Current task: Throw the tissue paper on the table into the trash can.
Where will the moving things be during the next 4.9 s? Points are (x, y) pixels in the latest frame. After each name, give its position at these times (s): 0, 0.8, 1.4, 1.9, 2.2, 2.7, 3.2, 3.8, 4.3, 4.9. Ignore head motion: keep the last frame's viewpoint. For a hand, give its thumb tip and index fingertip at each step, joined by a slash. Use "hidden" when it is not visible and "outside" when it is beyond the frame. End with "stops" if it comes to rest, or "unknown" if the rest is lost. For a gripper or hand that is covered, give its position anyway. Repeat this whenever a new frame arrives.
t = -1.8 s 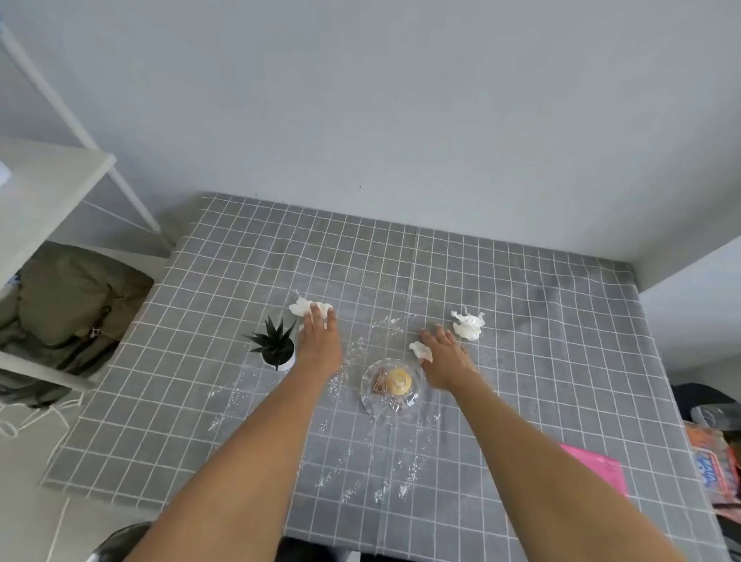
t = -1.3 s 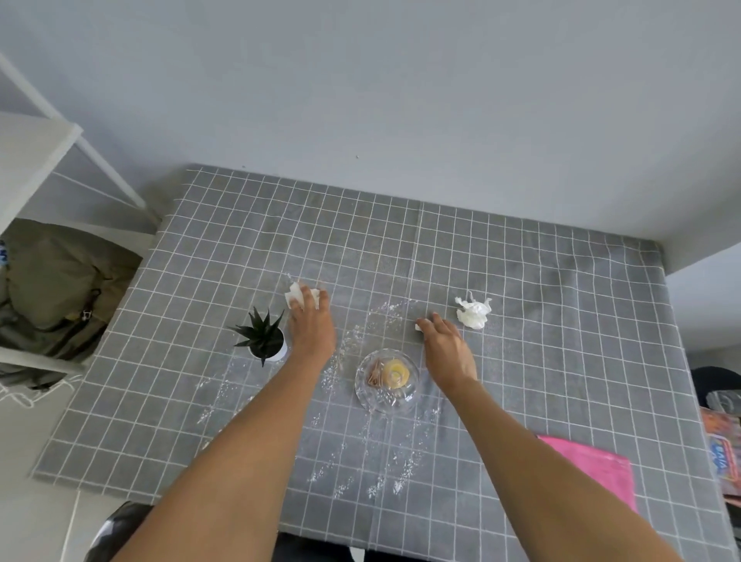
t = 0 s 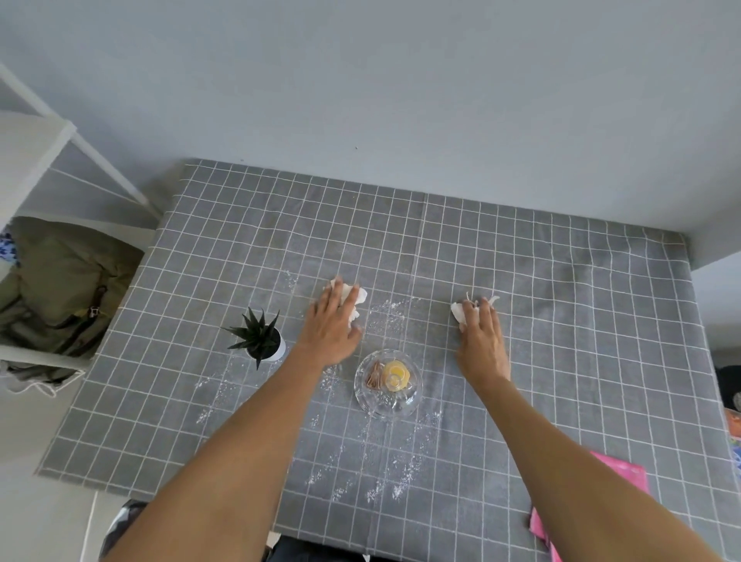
crumpled white tissue: (348, 297) (351, 289) (226, 248) (24, 431) outside outside outside (154, 535) (165, 542) (165, 542)
small crumpled white tissue: (459, 312) (423, 290) (277, 246) outside outside outside outside hidden hidden hidden
crumpled white tissue wad: (476, 307) (439, 284) (309, 224) (76, 375) (15, 487) (127, 520) (169, 518) (173, 520) stops
left hand: (356, 321)/(353, 283) (341, 305)/(342, 271) (172, 301)/(170, 262) outside outside outside outside outside outside outside
right hand: (466, 333)/(466, 303) (446, 313)/(431, 280) (317, 269)/(283, 230) (39, 477)/outside outside outside outside outside/(101, 541) outside/(74, 552) outside

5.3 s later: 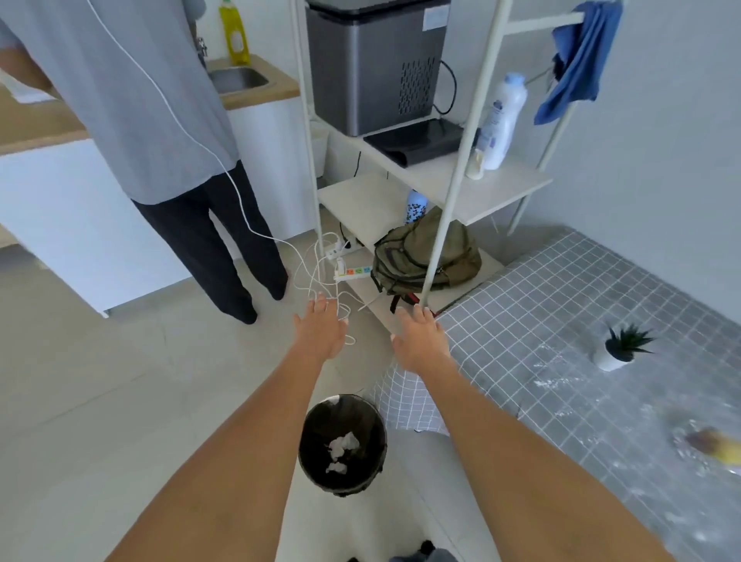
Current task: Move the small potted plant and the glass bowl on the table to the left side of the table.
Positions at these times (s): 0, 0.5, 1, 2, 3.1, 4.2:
small potted plant: (618, 350) (618, 350) (618, 350) (618, 350) (611, 341) (549, 278)
glass bowl with yellow and brown contents: (709, 447) (709, 447) (709, 447) (709, 447) (704, 440) (586, 275)
left hand: (341, 318)/(332, 296) (489, 350)/(474, 322) (619, 419)/(603, 382) (614, 377)/(594, 334) (618, 359)/(600, 333) (558, 287)/(536, 273)
right hand: (396, 332)/(402, 302) (557, 398)/(570, 367) (688, 490)/(709, 459) (668, 427)/outside (663, 425)/outside (568, 284)/(598, 263)

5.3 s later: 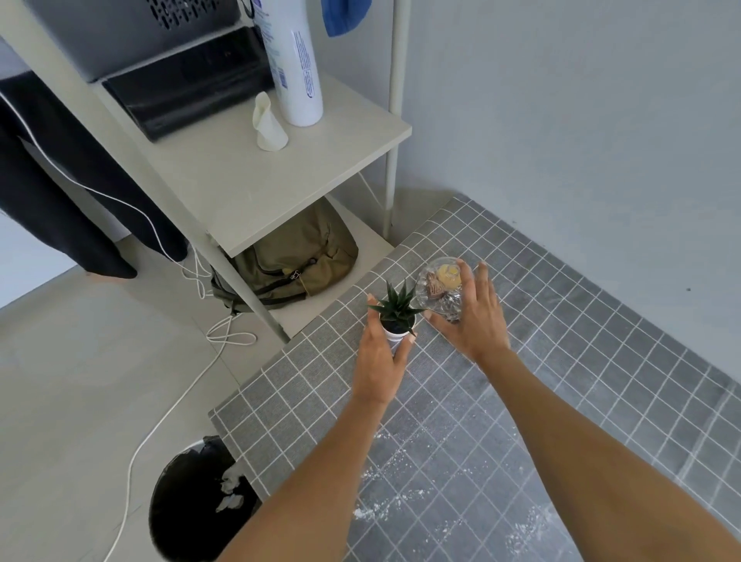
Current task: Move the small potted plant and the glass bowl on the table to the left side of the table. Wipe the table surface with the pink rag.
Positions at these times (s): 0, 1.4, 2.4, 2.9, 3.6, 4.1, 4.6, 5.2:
pink rag: outside outside outside outside outside outside (480, 481) (405, 506)
left hand: (411, 334)/(371, 302) outside outside outside outside outside (435, 454)/(477, 409) (358, 512)/(387, 465)
right hand: (425, 312)/(462, 260) outside outside outside outside outside (523, 549)/(546, 491) outside/(428, 530)

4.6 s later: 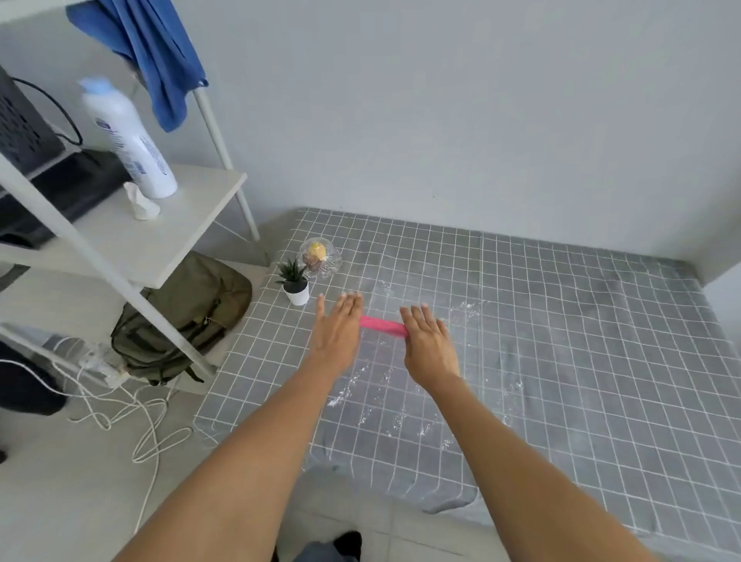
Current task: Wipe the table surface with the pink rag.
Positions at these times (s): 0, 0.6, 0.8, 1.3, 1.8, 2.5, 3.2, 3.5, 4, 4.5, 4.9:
pink rag: (383, 327) (351, 376) (348, 374) (353, 377) (376, 384) (318, 374) (320, 375) (373, 386) (353, 382) (311, 381) (357, 391)
left hand: (351, 324)/(358, 286) (332, 397)/(335, 361) (315, 381)/(314, 350) (296, 357)/(291, 332) (294, 357)/(289, 331) (276, 357)/(281, 331) stops
right hand: (413, 334)/(408, 301) (367, 412)/(376, 379) (354, 387)/(370, 361) (321, 372)/(354, 341) (360, 374)/(382, 348) (308, 362)/(322, 335) (312, 367)/(321, 341) (368, 371)/(386, 348) (346, 368)/(362, 343) (300, 369)/(315, 344) (350, 377)/(364, 353)

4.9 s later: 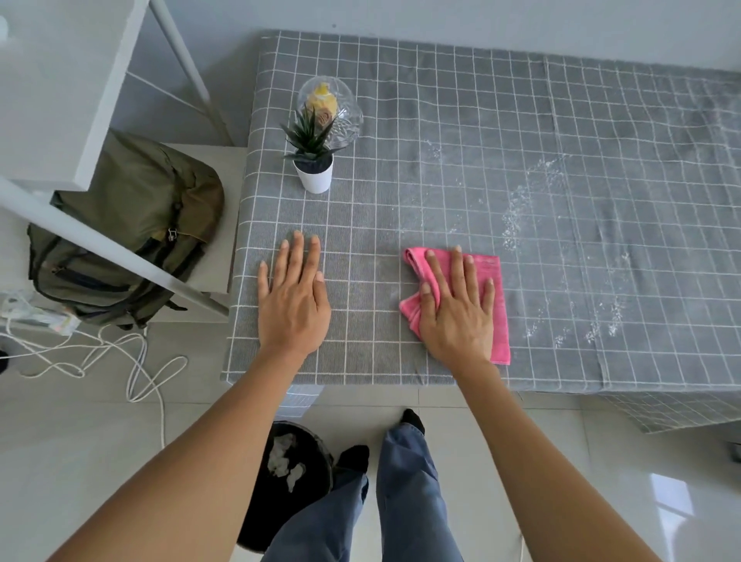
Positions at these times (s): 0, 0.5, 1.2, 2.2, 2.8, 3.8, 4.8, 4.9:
pink rag: (457, 304) (452, 305) (437, 325) (394, 288) (389, 287) (454, 243) (461, 231) (478, 226)
left hand: (315, 273)/(309, 235) (315, 274)/(309, 236) (314, 274)/(308, 236) (314, 273)/(309, 236) (314, 274)/(307, 236) (338, 232)/(335, 197) stops
right hand: (428, 285)/(436, 250) (418, 285)/(427, 248) (405, 304)/(413, 268) (359, 284)/(357, 246) (356, 273)/(363, 235) (430, 218)/(442, 190) (433, 208)/(452, 183) (453, 203)/(469, 181)

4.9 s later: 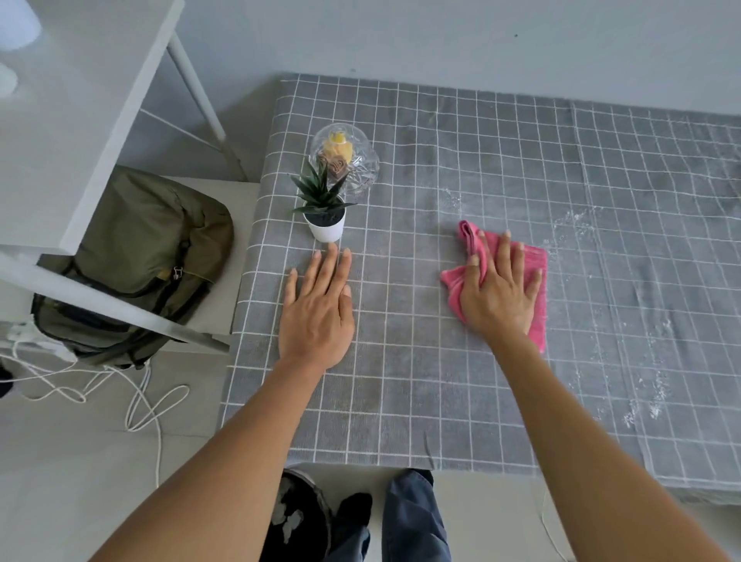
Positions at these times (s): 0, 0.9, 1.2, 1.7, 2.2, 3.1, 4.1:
pink rag: (499, 283) (430, 268) (498, 244) (485, 226) (477, 221) (446, 250) (481, 318)
right hand: (472, 258)/(490, 233) (399, 248)/(406, 215) (473, 221)/(492, 199) (460, 203)/(477, 182) (451, 197)/(468, 177) (414, 227)/(433, 199) (451, 298)/(458, 262)

